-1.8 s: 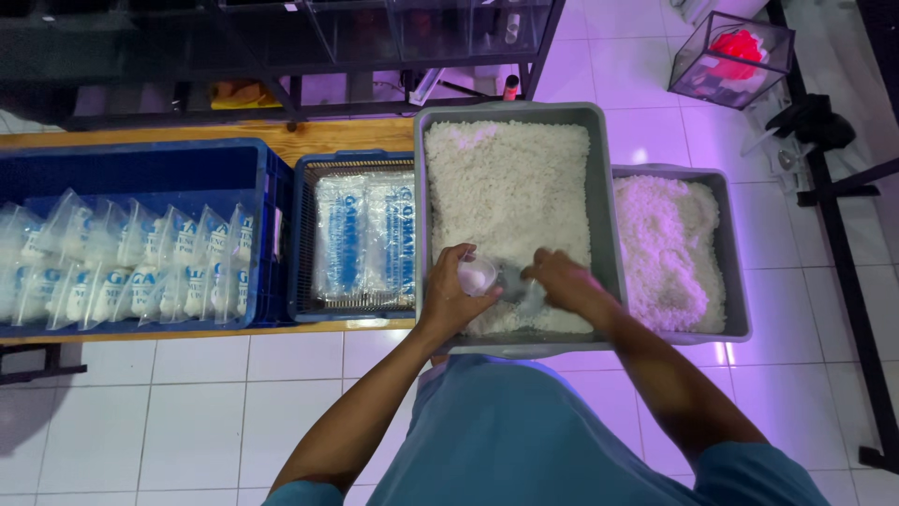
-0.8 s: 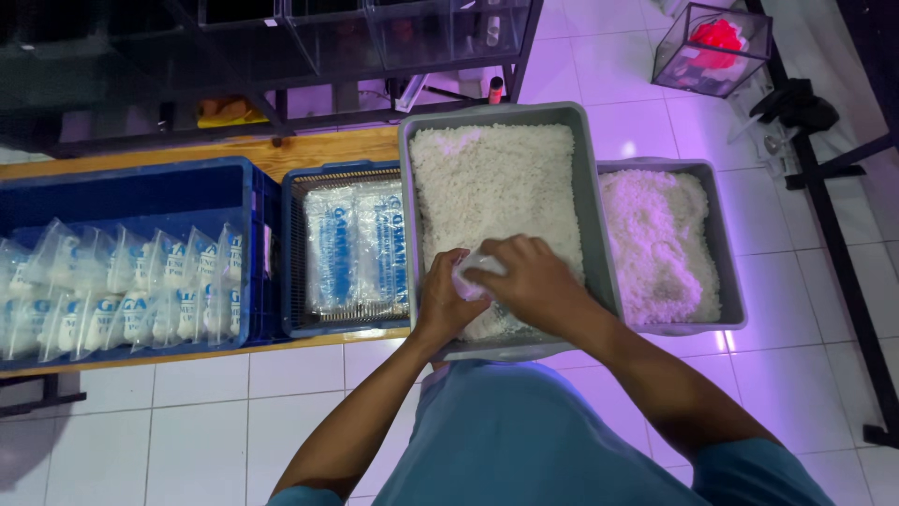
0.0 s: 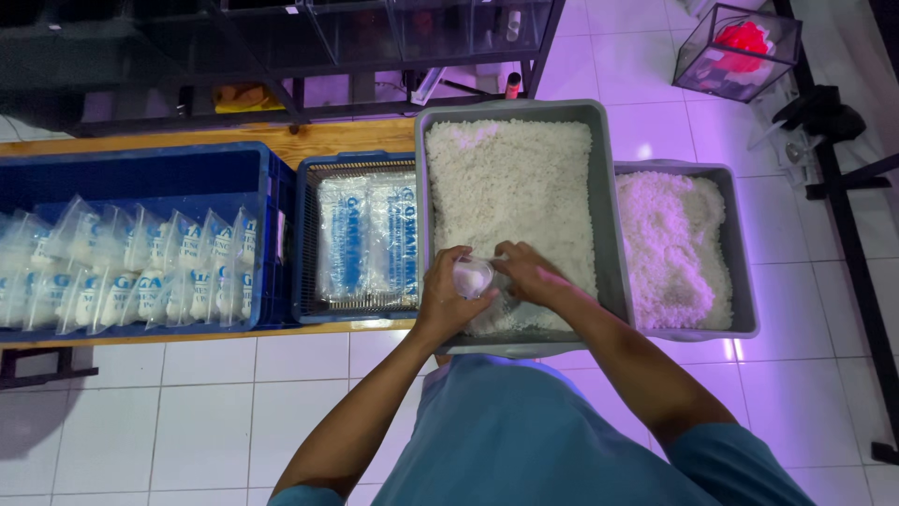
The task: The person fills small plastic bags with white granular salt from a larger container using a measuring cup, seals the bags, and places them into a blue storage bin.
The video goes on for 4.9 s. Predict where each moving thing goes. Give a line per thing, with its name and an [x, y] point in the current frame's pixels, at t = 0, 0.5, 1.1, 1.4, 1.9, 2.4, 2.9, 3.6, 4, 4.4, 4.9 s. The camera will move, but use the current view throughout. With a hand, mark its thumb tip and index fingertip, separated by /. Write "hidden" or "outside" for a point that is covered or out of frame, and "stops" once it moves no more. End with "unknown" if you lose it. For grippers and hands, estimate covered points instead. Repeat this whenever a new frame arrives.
clear plastic measuring cup: [506, 278] [534, 261] [497, 257] [531, 252] [516, 289] [511, 252] [511, 224] [514, 283] [517, 245] [491, 263] [511, 293]
right hand: [512, 290]/[492, 270] [542, 278]/[534, 243] [507, 274]/[487, 267] [547, 263]/[523, 239] [524, 303]/[509, 274] [522, 277]/[499, 249] [524, 241]/[511, 219] [522, 294]/[505, 267] [528, 274]/[512, 239] [495, 283]/[480, 280] [523, 304]/[502, 287]

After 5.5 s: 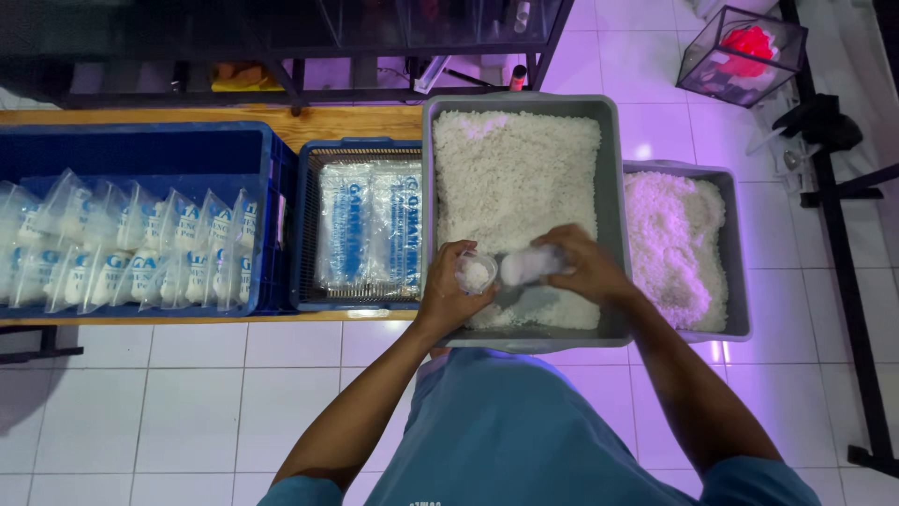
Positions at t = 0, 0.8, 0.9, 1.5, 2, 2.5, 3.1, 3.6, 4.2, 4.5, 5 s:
clear plastic measuring cup: [531, 264] [524, 250] [532, 269] hidden hidden hidden hidden [554, 267] stops
blue-printed plastic bag of salt: [475, 273] [472, 276] [471, 278] [515, 243] [543, 248] [530, 206] [539, 213] [553, 213] [547, 247] [543, 264] [539, 286]
left hand: [497, 286]/[472, 246] [490, 292]/[472, 251] [486, 291]/[471, 254] [562, 256]/[529, 201] [563, 255]/[557, 213] [545, 189]/[528, 173] [544, 195]/[532, 177] [564, 271]/[539, 213] [559, 274]/[544, 243] [546, 286]/[539, 262] [542, 305]/[537, 280]
right hand: [543, 278]/[537, 243] [540, 263]/[536, 228] [549, 285]/[543, 247] [496, 290]/[511, 236] [547, 292]/[526, 254] [510, 290]/[517, 265] [565, 290]/[562, 239] [540, 279]/[557, 250] [546, 277]/[551, 243] [544, 283]/[548, 250] [538, 302]/[539, 276]

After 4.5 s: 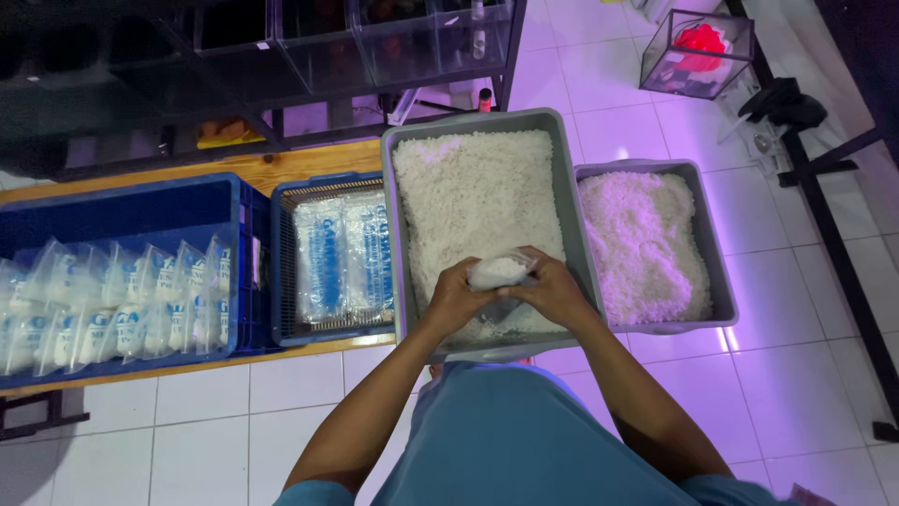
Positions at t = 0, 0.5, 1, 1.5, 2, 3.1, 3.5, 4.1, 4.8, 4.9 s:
blue-printed plastic bag of salt: [499, 273] [499, 294] [495, 299] [497, 301] [496, 303] stops
left hand: [504, 294]/[496, 272] [504, 313]/[498, 289] [481, 293]/[480, 286] [476, 294]/[476, 291] [478, 296]/[479, 293] [481, 302]/[481, 299] [482, 299]/[483, 296] [480, 304]/[485, 299] [476, 296]/[484, 302] [473, 296]/[483, 301]
right hand: [500, 290]/[501, 259] [499, 309]/[498, 285] [516, 290]/[513, 284] [524, 295]/[522, 291] [518, 298]/[517, 293] [506, 300]/[508, 299] [507, 297]/[510, 297] [503, 298]/[507, 301] [508, 291]/[510, 302] [508, 289]/[510, 301]

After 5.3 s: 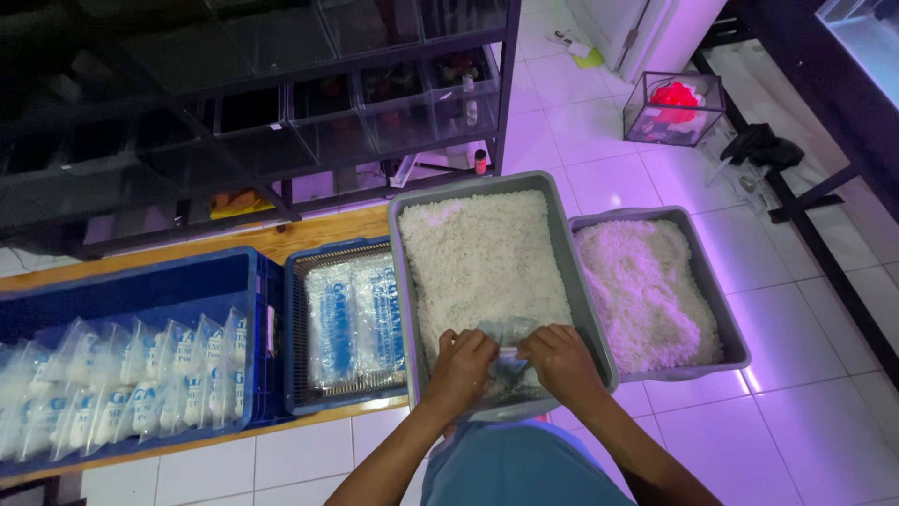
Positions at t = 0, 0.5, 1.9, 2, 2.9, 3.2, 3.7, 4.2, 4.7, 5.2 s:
blue-printed plastic bag of salt: [507, 364] [506, 368] [509, 363] [508, 362] [460, 352] [354, 383] [203, 398] [104, 406] outside outside
left hand: [482, 364]/[493, 358] [487, 353]/[494, 357] [474, 360]/[493, 357] [482, 347]/[493, 351] [428, 339]/[409, 290] [354, 408]/[357, 379] [182, 427]/[203, 396] [86, 439]/[109, 412] outside outside
right hand: [523, 349]/[528, 354] [521, 349]/[520, 353] [526, 346]/[515, 355] [511, 346]/[513, 346] [454, 389]/[459, 364] [358, 434]/[354, 407] [198, 478]/[215, 425] [89, 488]/[117, 436] outside outside

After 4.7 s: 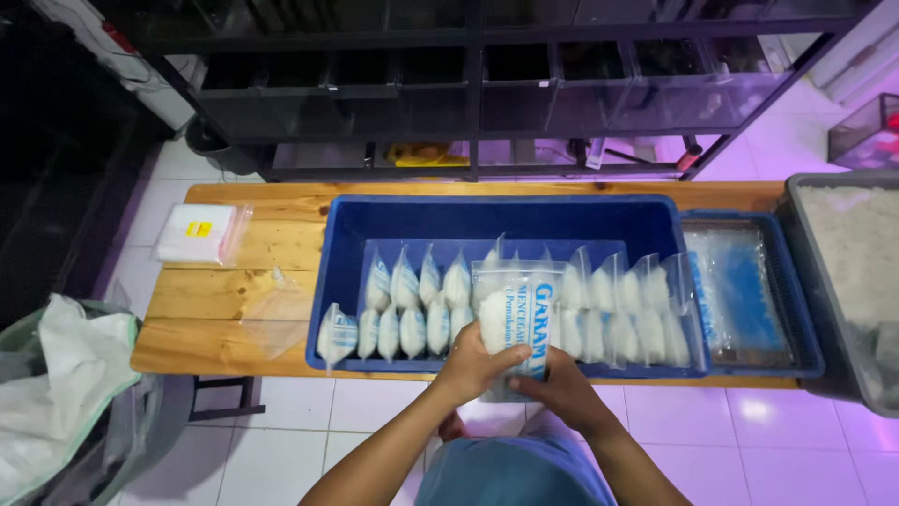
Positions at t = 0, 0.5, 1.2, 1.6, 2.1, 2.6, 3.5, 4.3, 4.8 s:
blue-printed plastic bag of salt: [517, 320] [461, 292] [344, 242] [312, 212] [340, 247] [345, 281] [357, 296] [366, 294] [352, 290]
left hand: [527, 349]/[525, 324] [461, 319]/[461, 293] [323, 256]/[325, 241] [323, 228]/[312, 203] [332, 264]/[337, 220] [322, 209]/[349, 239] [347, 243]/[367, 262] [361, 247]/[379, 269] [355, 238]/[372, 255]
right hand: [506, 381]/[500, 354] [453, 343]/[451, 332] [339, 283]/[349, 260] [310, 210]/[333, 157] [339, 241]/[323, 245] [344, 268]/[335, 277] [346, 286]/[335, 293] [338, 288]/[337, 294] [332, 282]/[329, 283]

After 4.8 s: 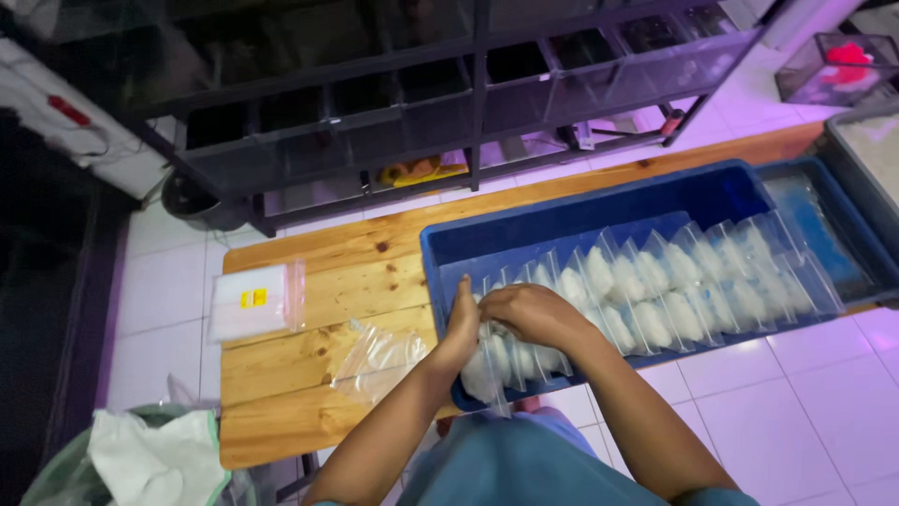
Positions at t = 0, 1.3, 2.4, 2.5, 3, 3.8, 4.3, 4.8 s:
blue-printed plastic bag of salt: [485, 323] [500, 311] [500, 311] [500, 311] [500, 311] [500, 311] hidden hidden
empty blue-printed plastic bag: hidden hidden [849, 214] [849, 214] [846, 215] outside outside outside
left hand: [469, 270]/[472, 283] [762, 298]/[741, 273] outside outside outside outside outside outside
right hand: [491, 320]/[488, 322] [746, 303]/[734, 294] [810, 253]/[802, 242] [814, 269]/[799, 234] [866, 230]/[831, 226] outside outside outside

